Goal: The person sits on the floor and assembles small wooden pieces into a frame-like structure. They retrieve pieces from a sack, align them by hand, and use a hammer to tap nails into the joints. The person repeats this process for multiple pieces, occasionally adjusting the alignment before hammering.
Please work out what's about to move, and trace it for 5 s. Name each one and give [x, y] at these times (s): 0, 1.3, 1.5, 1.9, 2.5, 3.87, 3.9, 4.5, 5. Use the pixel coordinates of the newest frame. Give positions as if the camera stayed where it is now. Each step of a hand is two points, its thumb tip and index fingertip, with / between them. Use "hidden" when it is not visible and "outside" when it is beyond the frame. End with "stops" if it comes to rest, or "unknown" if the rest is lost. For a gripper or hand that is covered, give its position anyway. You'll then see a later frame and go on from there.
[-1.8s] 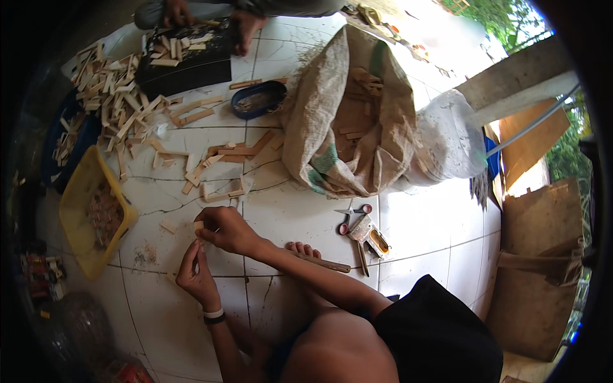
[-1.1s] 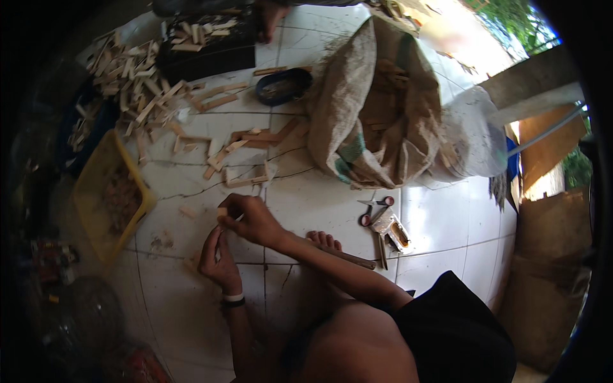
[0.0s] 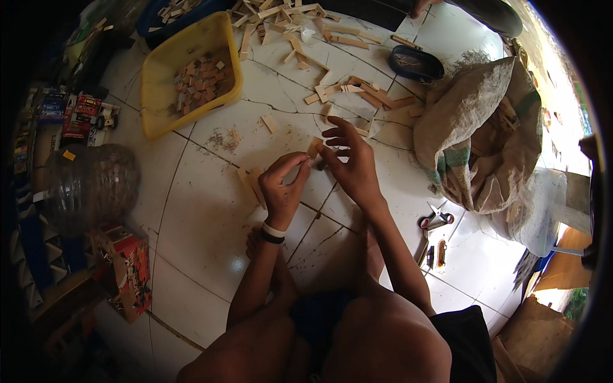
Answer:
left hand: [307, 163]/[305, 155] [307, 163]/[304, 155] [307, 163]/[304, 155] [305, 162]/[303, 155] [305, 161]/[303, 155] [296, 152]/[299, 148] [296, 147]/[298, 144] [314, 142]/[310, 145] [312, 142]/[308, 144]
right hand: [321, 148]/[330, 122] [389, 253]/[378, 221] [389, 255]/[381, 224] [389, 252]/[381, 225] [386, 251]/[380, 220] [383, 249]/[377, 220] [383, 249]/[377, 219] [382, 248]/[374, 221] [384, 252]/[380, 222]

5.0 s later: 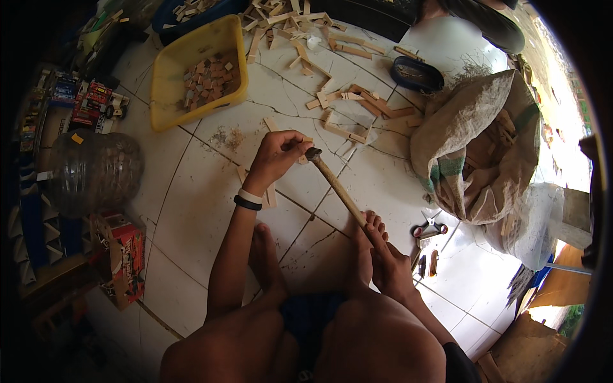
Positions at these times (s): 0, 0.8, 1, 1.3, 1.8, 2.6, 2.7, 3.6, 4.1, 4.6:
wooden-handled hammer: [347, 199] [342, 202] [347, 205] [341, 204] [343, 207] [342, 202] [342, 201] [350, 212] [342, 219] [342, 219]
wooden strip frame assembly: [304, 155] [306, 150] [307, 144] [308, 145] [308, 144] [307, 142] [307, 143] [299, 159] [314, 168] [313, 167]
left hand: [310, 145]/[306, 147] [312, 146]/[307, 149] [312, 146]/[308, 149] [313, 146]/[308, 150] [311, 146]/[307, 149] [313, 145]/[310, 151] [314, 144]/[310, 150] [287, 138]/[292, 143] [280, 149]/[289, 151] [278, 177]/[287, 176]
right hand: [375, 257]/[371, 226] [375, 254]/[368, 226] [376, 256]/[371, 230] [377, 257]/[369, 231] [374, 255]/[368, 231] [372, 251]/[368, 226] [372, 249]/[367, 223] [374, 262]/[372, 232] [367, 215]/[370, 189] [322, 168]/[325, 168]

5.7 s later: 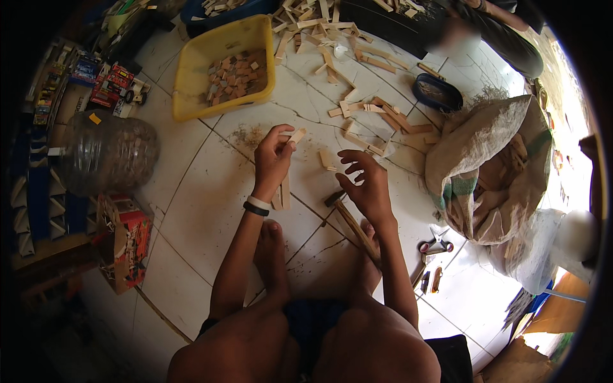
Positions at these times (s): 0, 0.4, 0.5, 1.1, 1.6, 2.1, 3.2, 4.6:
short wooden slat: [297, 137] [315, 157] [320, 156] [325, 157] [327, 158] [326, 158] [326, 154] [326, 153]
left hand: [293, 144]/[295, 132] [309, 162]/[312, 154] [311, 163]/[315, 155] [312, 166]/[310, 148] [325, 175]/[323, 154] [323, 173]/[324, 159] stops
right hand: [341, 176]/[342, 155] [346, 168]/[352, 145] [339, 170]/[346, 147] [339, 171]/[339, 162] stops

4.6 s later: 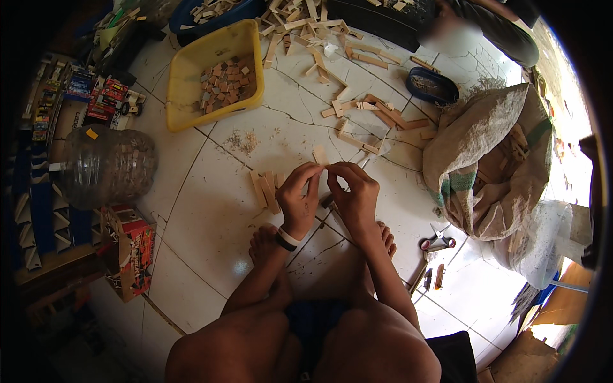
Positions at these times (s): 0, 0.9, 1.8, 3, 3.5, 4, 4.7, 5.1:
left hand: [317, 172]/[318, 165] [331, 151]/[325, 162] [330, 149]/[323, 161] [332, 150]/[327, 159] stops
right hand: [332, 175]/[331, 168] [330, 175]/[330, 170] [420, 81]/[420, 75] [416, 82]/[414, 78] [424, 78]/[422, 76] [427, 73]/[426, 68] [350, 146]/[346, 139] [333, 161]/[334, 156]

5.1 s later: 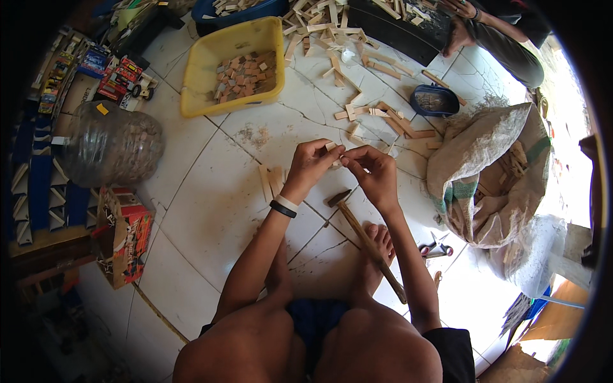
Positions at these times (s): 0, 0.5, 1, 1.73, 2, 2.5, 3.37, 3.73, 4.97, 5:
wooden-handled hammer: [366, 240] [366, 240] [366, 240] [366, 240] [366, 240] [364, 238] [372, 210] [369, 207] [378, 205] [381, 206]
right hand: [343, 162]/[344, 157] [344, 164]/[341, 158] [345, 177]/[337, 164] [342, 174]/[336, 152] [347, 173]/[363, 144] [367, 248]/[374, 231] [379, 247]/[385, 218] [376, 244]/[379, 215] [378, 242]/[384, 214] [377, 241]/[385, 213]

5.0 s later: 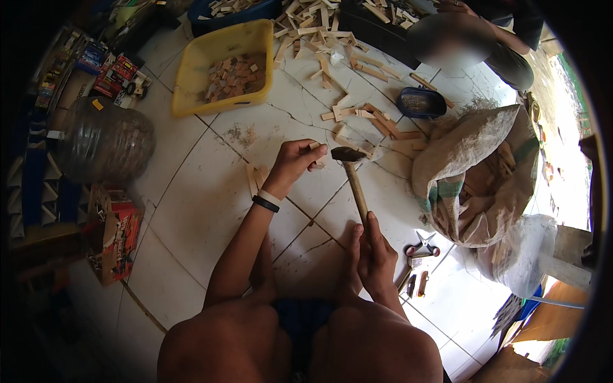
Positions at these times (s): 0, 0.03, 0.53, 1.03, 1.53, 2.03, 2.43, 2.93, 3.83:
wooden-handled hammer: [361, 203] [365, 204] [354, 208] [354, 204] [353, 214] [369, 210] [354, 207] [373, 204] [355, 201]

